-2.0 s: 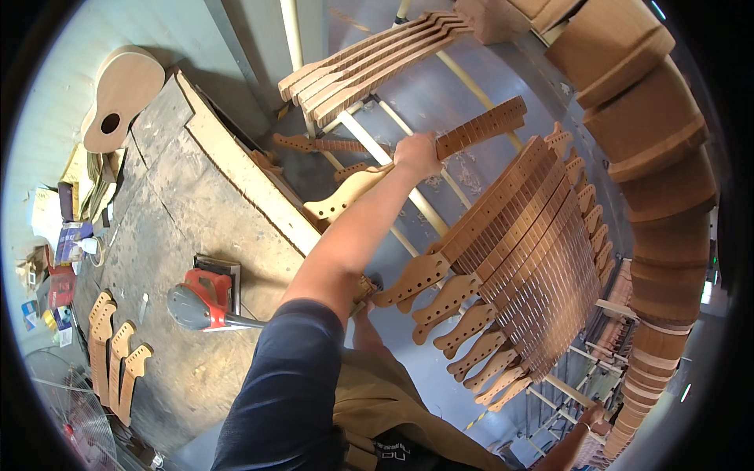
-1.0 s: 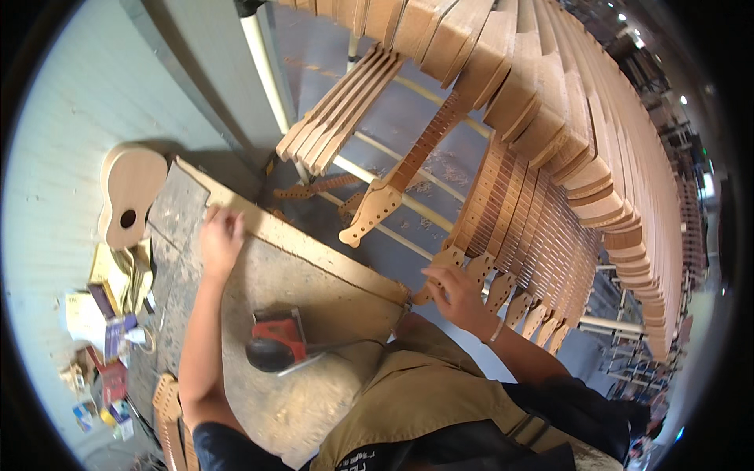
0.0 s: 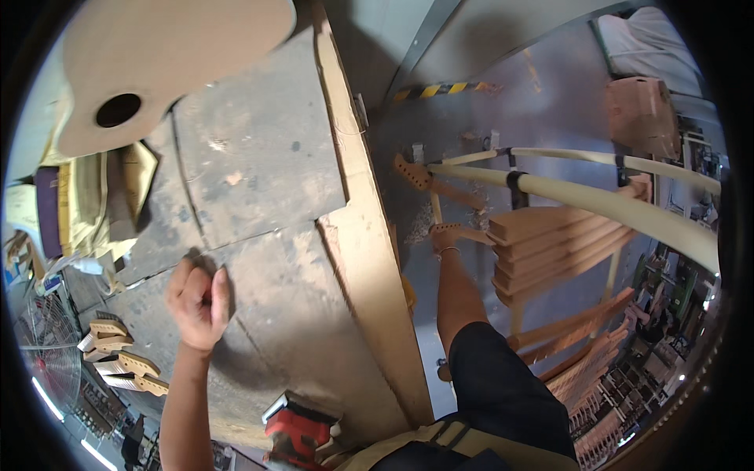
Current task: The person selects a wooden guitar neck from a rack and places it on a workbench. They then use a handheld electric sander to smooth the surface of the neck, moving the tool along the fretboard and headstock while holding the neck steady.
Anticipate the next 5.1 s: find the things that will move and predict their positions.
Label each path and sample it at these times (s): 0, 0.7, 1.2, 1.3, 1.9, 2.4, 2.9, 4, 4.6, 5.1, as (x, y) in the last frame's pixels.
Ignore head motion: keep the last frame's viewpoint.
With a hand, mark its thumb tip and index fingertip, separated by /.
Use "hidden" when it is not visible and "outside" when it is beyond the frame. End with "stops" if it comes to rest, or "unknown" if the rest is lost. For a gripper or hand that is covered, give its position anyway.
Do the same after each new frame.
light wooden fretted guitar neck: (474, 234) (480, 239) (459, 199) (459, 192) (454, 191) (455, 190) (456, 218) (463, 389) outside outside
light wooden fretted guitar neck: (445, 191) (445, 191) (445, 191) (445, 191) (440, 183) (440, 190) (450, 212) (459, 335) (454, 453) hidden
left hand: (219, 268)/(207, 292) (174, 313)/(160, 298) unknown
right hand: (432, 243)/(436, 232) (458, 225)/(454, 231) (443, 191)/(438, 195) (444, 182)/(438, 185) (434, 170)/(431, 171) (438, 175)/(432, 176) (451, 205)/(446, 206) (463, 332)/(453, 323) (443, 426)/(435, 430) outside

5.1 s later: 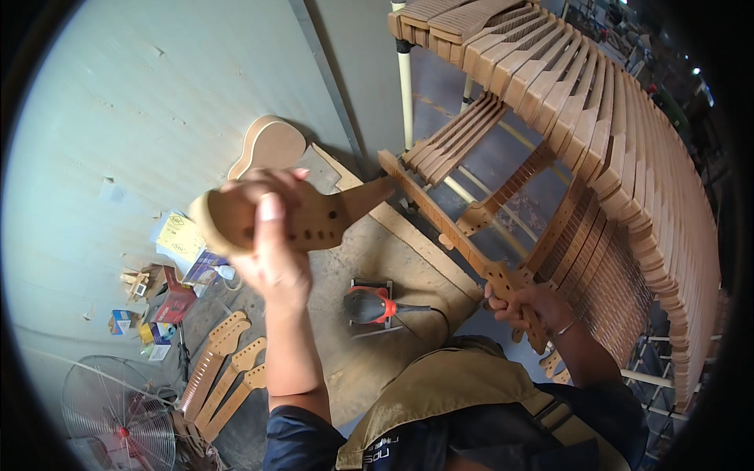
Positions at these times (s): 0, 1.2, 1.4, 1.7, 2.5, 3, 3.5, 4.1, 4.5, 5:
light wooden fretted guitar neck: (454, 235) (353, 225) (332, 211) (305, 197) (337, 156) (261, 336) (297, 376) (308, 398) (308, 400) (302, 379)
light wooden fretted guitar neck: (348, 206) (227, 340) (220, 374) (236, 406) (212, 374) (214, 357) (261, 371) (260, 356) (266, 350) (294, 349)
left hand: (272, 197)/(266, 202) (184, 365)/(199, 350) (157, 396)/(172, 385) (171, 399)/(180, 390) (213, 387)/(237, 359) (207, 378)/(244, 349) (228, 392)/(291, 359) (247, 383)/(304, 363) (249, 376)/(306, 353) (261, 375)/(321, 347)
right hand: (512, 306)/(495, 296) (453, 350)/(464, 321) (448, 340)/(458, 314) (402, 359)/(395, 329) (269, 300)/(281, 296) (250, 239)/(253, 236) (242, 311)/(228, 316) (274, 348)/(242, 362) (272, 343)/(244, 363) (253, 313)/(227, 316)

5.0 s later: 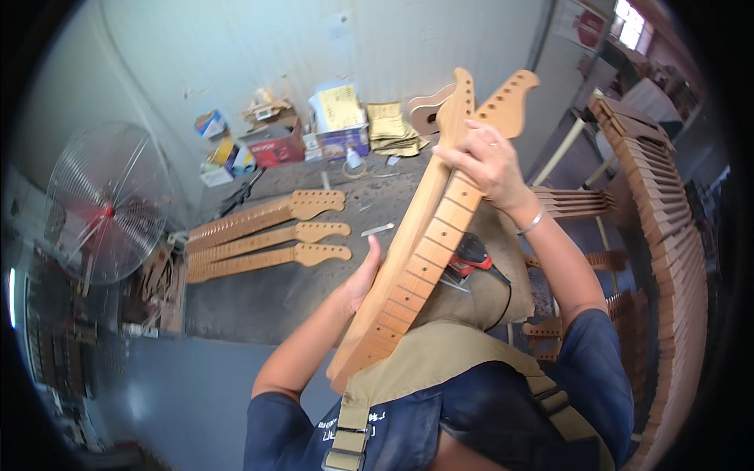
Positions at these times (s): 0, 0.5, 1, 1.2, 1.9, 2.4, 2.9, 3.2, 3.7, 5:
light wooden fretted guitar neck: (438, 241) (424, 239) (395, 206) (388, 182) (490, 197) (565, 263) (577, 299) (592, 302) stops
light wooden fretted guitar neck: (406, 235) (444, 235) (409, 216) (407, 186) (494, 195) (576, 263) (572, 298) (587, 302) stops
left hand: (367, 233)/(417, 255) (398, 290)/(421, 262) (386, 213)/(415, 202) (385, 176)/(407, 166) (488, 213)/(490, 213) (570, 303)/(562, 301) (577, 328)/(564, 325) (590, 314)/(575, 309) (578, 307)/(566, 296) (559, 312)/(548, 309)
right hand: (455, 165)/(438, 151) (441, 175)/(440, 167) (456, 188)/(458, 166) (421, 229)/(408, 220) (481, 273)/(490, 262) (550, 336)/(556, 326) (557, 358)/(554, 354) (593, 316)/(581, 316) (600, 294)/(586, 301) (582, 290)/(583, 293)

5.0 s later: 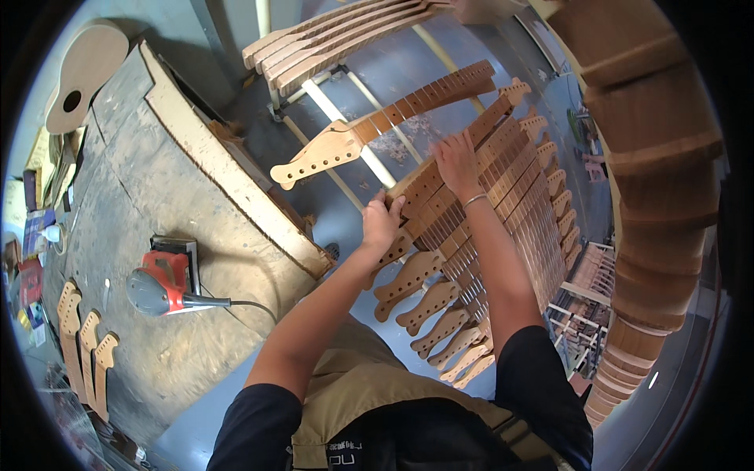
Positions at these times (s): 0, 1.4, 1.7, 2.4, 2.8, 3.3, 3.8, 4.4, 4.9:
wooden guitar neck with dark fretboard: (391, 115) (391, 115) (391, 115) (391, 115) (388, 119) (398, 146) (416, 165) (425, 156) (412, 178)
left hand: (403, 199)/(386, 196) (393, 219)/(387, 195) (398, 213)/(389, 193) (396, 203)/(391, 186) (347, 163)/(321, 136) (352, 203)/(320, 182) (386, 222)/(365, 190) (385, 213)/(376, 173) (261, 341)/(257, 333)
right hand: (433, 147)/(437, 148) (420, 150)/(426, 157) (412, 151)/(421, 161) (421, 141)/(431, 147) (416, 109)/(400, 93) (419, 135)/(406, 125) (426, 152)/(413, 142) (419, 159)/(405, 141) (341, 227)/(320, 199)

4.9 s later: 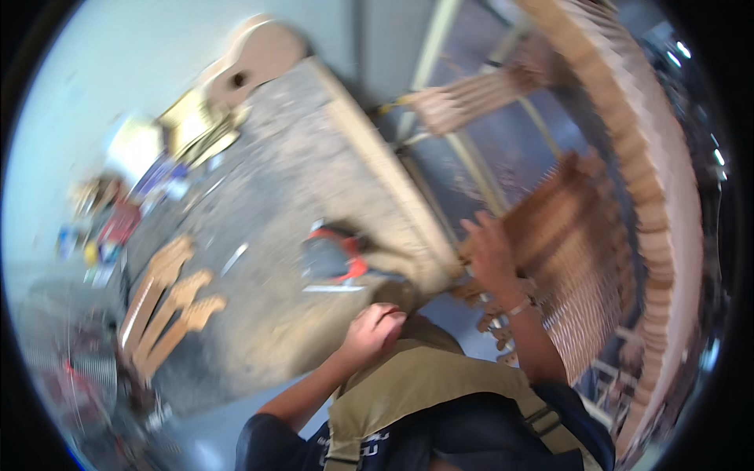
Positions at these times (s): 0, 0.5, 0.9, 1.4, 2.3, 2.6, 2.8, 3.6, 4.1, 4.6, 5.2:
light wooden fretted guitar neck: (146, 301) (146, 301) (146, 301) (146, 301) (146, 301) (146, 301) (146, 301) (155, 301) (160, 296) (155, 298) (207, 372)
left hand: (398, 325)/(400, 315) (283, 346)/(275, 343) (271, 328)/(249, 320) (276, 325)/(246, 317) (291, 315)/(263, 302) (222, 342)/(205, 335) (194, 349)/(177, 341) (152, 311)/(147, 297) (159, 312)/(152, 296) (148, 313)/(142, 299) (204, 379)/(197, 363)
right hand: (477, 244)/(466, 222) (397, 196)/(399, 172) (481, 198)/(490, 184) (532, 193)/(539, 188) (328, 256)/(320, 223) (333, 250)/(330, 217) (283, 278)/(256, 259) (192, 214)/(189, 209) (204, 258)/(189, 243) (281, 314)/(269, 289) (341, 288)/(337, 276)

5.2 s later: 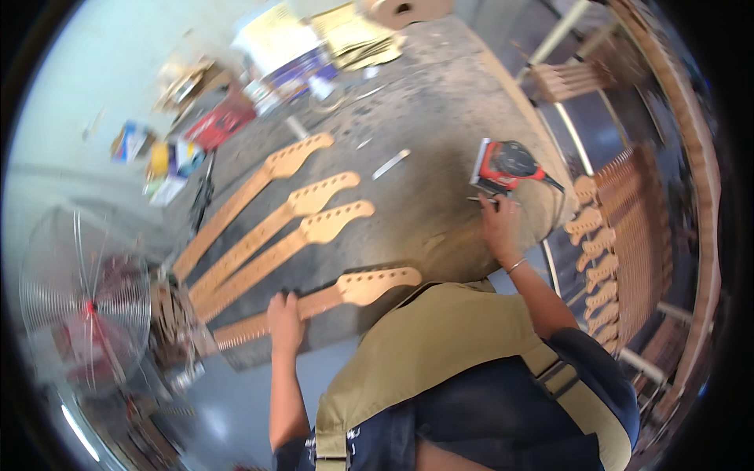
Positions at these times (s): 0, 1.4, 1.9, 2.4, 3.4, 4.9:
light wooden fretted guitar neck: (309, 306) (292, 302) (295, 299) (291, 301) (292, 302) (295, 307)
left hand: (295, 317)/(293, 296) (311, 269)/(320, 280) (312, 268)/(321, 277) (313, 268)/(322, 278) (311, 269)/(319, 279) (308, 274)/(318, 285)
right hand: (486, 212)/(484, 199) (387, 276)/(370, 279) (379, 279)/(369, 283) (377, 283)/(362, 287) (367, 290)/(362, 289) (386, 282)/(360, 285)

